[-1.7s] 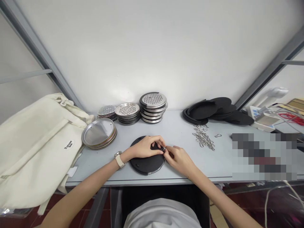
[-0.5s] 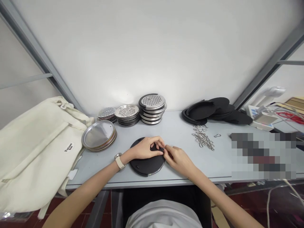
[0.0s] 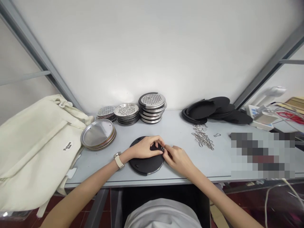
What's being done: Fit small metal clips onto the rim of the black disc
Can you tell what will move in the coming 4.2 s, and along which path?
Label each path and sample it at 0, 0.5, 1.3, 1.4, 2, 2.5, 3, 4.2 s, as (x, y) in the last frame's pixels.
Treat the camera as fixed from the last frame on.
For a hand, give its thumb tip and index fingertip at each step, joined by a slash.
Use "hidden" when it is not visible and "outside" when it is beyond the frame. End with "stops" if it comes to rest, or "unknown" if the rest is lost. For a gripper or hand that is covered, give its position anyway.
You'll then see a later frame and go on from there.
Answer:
right hand: (165, 151)/(165, 154) (165, 151)/(167, 159) (165, 151)/(169, 159) (164, 150)/(168, 157) (165, 150)/(163, 154) (165, 151)/(165, 157) (164, 151)/(166, 157) (166, 153)/(169, 160)

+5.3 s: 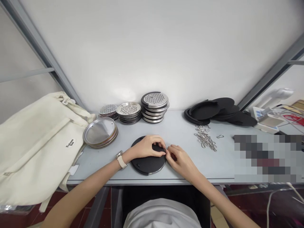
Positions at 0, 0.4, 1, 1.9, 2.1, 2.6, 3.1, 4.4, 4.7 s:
left hand: (164, 154)/(166, 148) (165, 155)/(170, 140) (166, 155)/(170, 140) (166, 155)/(169, 142) (167, 155)/(169, 142) (166, 155)/(169, 142) (166, 155)/(169, 143) (165, 154)/(168, 145) (165, 154)/(168, 146)

